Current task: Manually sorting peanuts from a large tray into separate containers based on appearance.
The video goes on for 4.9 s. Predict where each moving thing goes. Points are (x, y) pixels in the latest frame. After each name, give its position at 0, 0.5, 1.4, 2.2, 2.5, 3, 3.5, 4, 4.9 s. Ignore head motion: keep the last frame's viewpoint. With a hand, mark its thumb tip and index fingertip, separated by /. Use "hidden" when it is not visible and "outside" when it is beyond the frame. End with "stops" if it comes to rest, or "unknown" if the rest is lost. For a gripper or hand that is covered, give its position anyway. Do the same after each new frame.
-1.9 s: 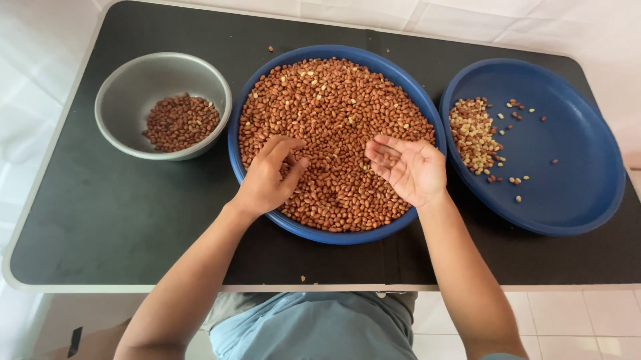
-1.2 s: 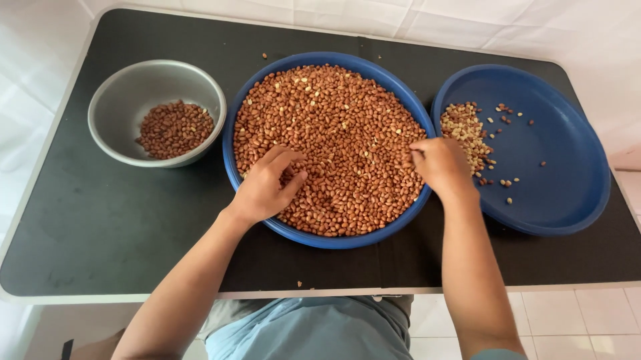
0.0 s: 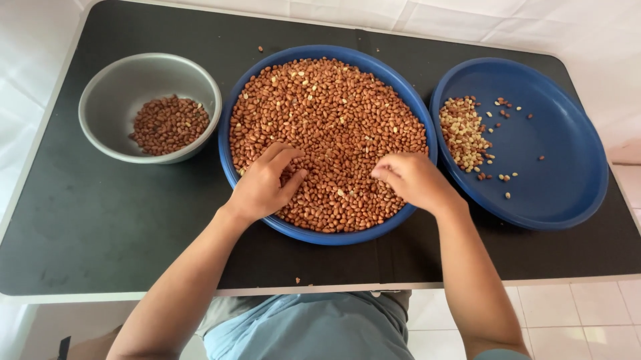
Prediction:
left hand: (302, 169)/(303, 152) (303, 169)/(303, 152) (302, 169)/(304, 152) (303, 169)/(305, 153) (305, 170)/(305, 153) (304, 171)/(304, 154) (304, 170)/(306, 154) (345, 141)/(343, 113) (361, 168)/(361, 162)
right hand: (377, 169)/(375, 170) (420, 135)/(397, 145) (400, 188)/(392, 178) (361, 179)/(357, 178) (343, 195)/(337, 186) (449, 131)/(444, 130) (522, 81)/(511, 78) (453, 143)/(455, 112) (447, 144)/(447, 121)

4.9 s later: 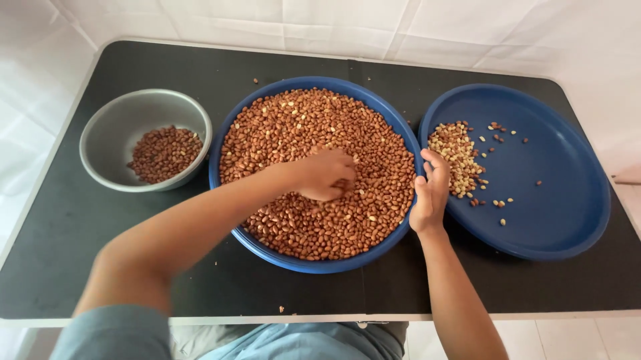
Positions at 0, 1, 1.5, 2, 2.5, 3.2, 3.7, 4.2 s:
left hand: (343, 194)/(344, 189) (357, 140)/(352, 133) (344, 115)/(332, 103) (389, 124)/(377, 136) (313, 195)/(327, 185) (305, 230)/(290, 165) (304, 231)/(297, 176) (303, 229)/(295, 173)
right hand: (421, 173)/(423, 150) (416, 176)/(423, 154) (416, 175)/(422, 154) (414, 175)/(422, 153) (393, 185)/(399, 164) (339, 180)/(334, 165) (306, 170)/(306, 167) (345, 169)/(337, 159)

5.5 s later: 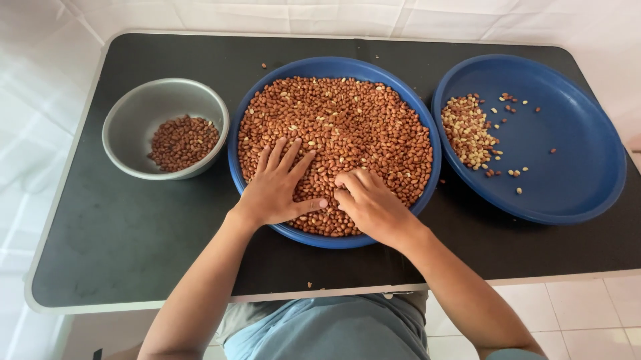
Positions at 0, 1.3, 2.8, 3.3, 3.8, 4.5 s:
right hand: (339, 204)/(339, 195) (366, 165)/(362, 163) (348, 213)/(343, 209) (392, 159)/(389, 157) (413, 170)/(409, 160) (402, 178)/(397, 172)

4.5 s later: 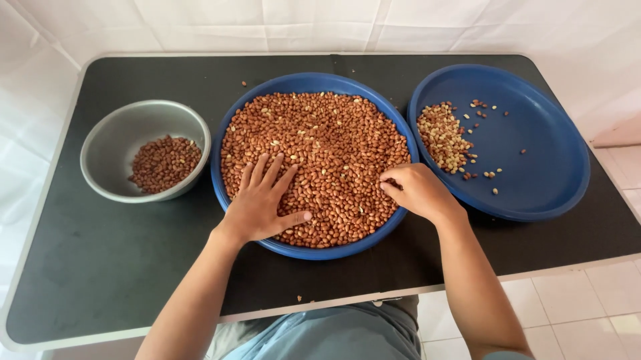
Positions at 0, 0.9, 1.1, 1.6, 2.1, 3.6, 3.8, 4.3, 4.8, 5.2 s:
left hand: (312, 218)/(295, 167) (313, 218)/(295, 168) (313, 217)/(295, 167) (315, 219)/(297, 168) (338, 226)/(331, 157) (348, 182)/(344, 139) (348, 200)/(337, 157) (357, 198)/(341, 162) (324, 157)/(334, 146) (346, 158)/(326, 124)
right hand: (383, 185)/(378, 179) (348, 164)/(345, 165) (392, 133)/(383, 132) (519, 101)/(503, 94) (406, 170)/(421, 128) (406, 165)/(424, 134) (405, 165)/(423, 134) (404, 165)/(421, 135) (401, 163)/(419, 136) (397, 165)/(418, 138)

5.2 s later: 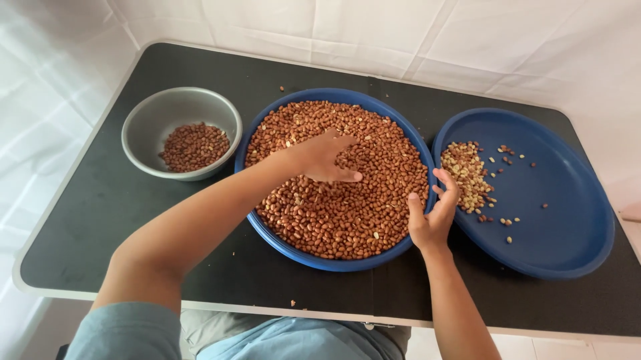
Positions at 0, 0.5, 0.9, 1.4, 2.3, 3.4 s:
left hand: (366, 174)/(352, 139) (309, 168)/(343, 131) (315, 169)/(345, 119) (311, 215)/(314, 176) (322, 238)/(334, 176) (301, 188)/(311, 172)
right hand: (414, 191)/(440, 169) (415, 192)/(439, 170) (408, 190)/(424, 170) (384, 230)/(380, 211) (332, 238)/(343, 206) (347, 229)/(344, 226)

